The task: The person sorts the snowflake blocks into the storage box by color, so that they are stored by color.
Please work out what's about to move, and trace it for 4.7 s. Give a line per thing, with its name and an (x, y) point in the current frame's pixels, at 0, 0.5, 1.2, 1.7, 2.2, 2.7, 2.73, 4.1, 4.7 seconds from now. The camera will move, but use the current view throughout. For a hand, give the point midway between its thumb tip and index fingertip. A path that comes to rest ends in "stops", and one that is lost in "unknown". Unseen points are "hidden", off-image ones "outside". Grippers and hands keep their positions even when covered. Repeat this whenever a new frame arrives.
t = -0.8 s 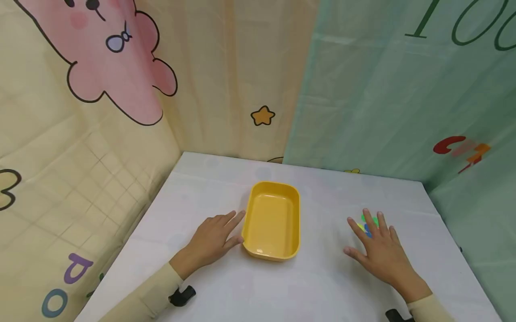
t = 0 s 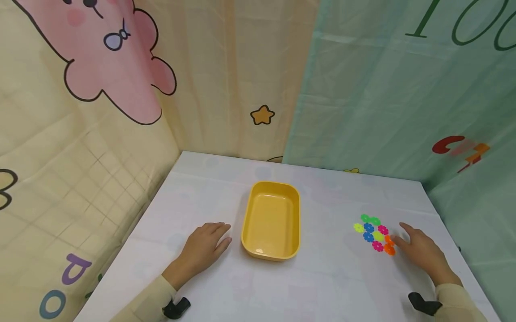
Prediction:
orange snowflake block: (389, 240) (389, 240) (388, 239) (381, 230) (360, 212) (331, 203) (329, 202) (264, 195) (262, 198)
right hand: (397, 233) (393, 239) (392, 243) (385, 229) (362, 209) (334, 200) (333, 200) (266, 194) (264, 198)

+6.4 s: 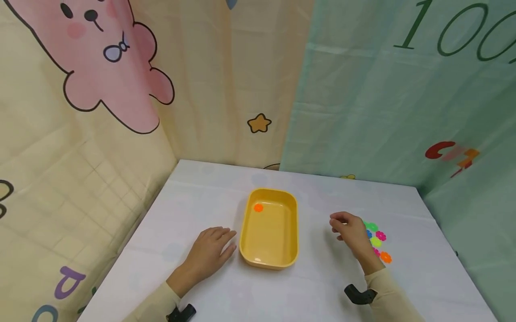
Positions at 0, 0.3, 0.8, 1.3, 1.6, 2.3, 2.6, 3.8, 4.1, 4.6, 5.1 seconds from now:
orange snowflake block: (385, 258) (385, 258) (385, 258) (385, 258) (384, 255) (385, 255) (386, 257) (360, 226) (346, 215) (309, 199) (285, 194)
right hand: (329, 219) (361, 229) (398, 240) (391, 253) (386, 256) (386, 259) (388, 259) (363, 225) (348, 212) (313, 196) (288, 192)

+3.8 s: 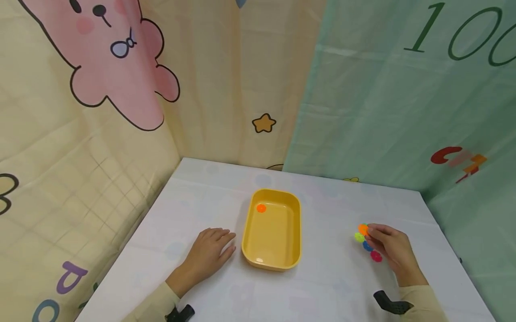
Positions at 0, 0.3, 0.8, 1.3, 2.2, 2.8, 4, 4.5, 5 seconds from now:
orange snowflake block: (364, 230) (349, 218) (313, 200) (289, 195) (272, 208) stops
right hand: (366, 229) (351, 215) (316, 198) (291, 193) (275, 205) (272, 206) (314, 208) (353, 218) (387, 232)

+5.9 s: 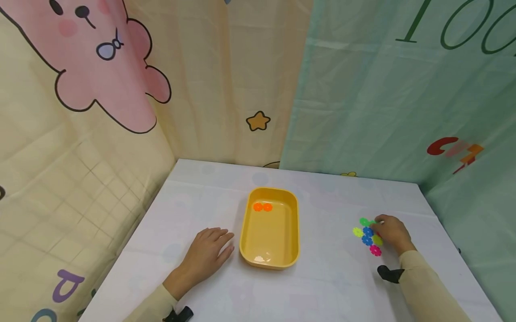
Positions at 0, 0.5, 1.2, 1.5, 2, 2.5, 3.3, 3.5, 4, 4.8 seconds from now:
green snowflake block: (373, 224) (374, 223) (360, 209) (343, 200) (318, 193) (290, 195) (259, 209) (257, 213) stops
left hand: (231, 244) (231, 244) (232, 244) (231, 243) (231, 243) (231, 244) (232, 244) (232, 243) (233, 242) (244, 247)
right hand: (376, 226) (378, 227) (365, 208) (348, 197) (321, 191) (293, 192) (261, 208) (260, 212) (261, 215) (308, 193)

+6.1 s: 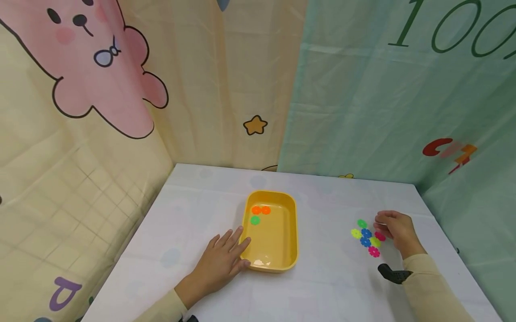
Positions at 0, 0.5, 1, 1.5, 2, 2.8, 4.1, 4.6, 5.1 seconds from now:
green snowflake block: (362, 224) (362, 224) (362, 224) (361, 223) (359, 222) (326, 201) (274, 205) (266, 214) (265, 221)
right hand: (378, 216) (372, 220) (368, 221) (364, 223) (361, 225) (328, 198) (275, 203) (267, 211) (267, 219)

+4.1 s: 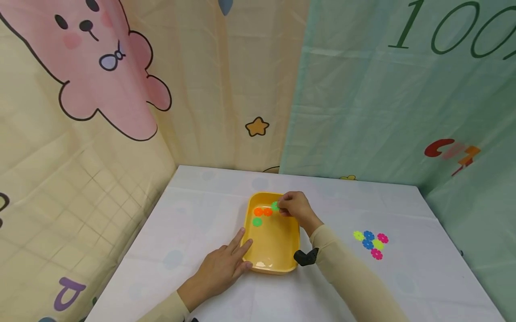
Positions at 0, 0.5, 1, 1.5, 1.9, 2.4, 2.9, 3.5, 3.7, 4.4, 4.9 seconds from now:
green snowflake block: (276, 207) (268, 216) (267, 222) stops
right hand: (277, 204) (269, 213) (269, 221) (267, 220) (266, 220) (274, 206) (325, 204) (379, 219) (388, 229) (383, 238) (382, 241)

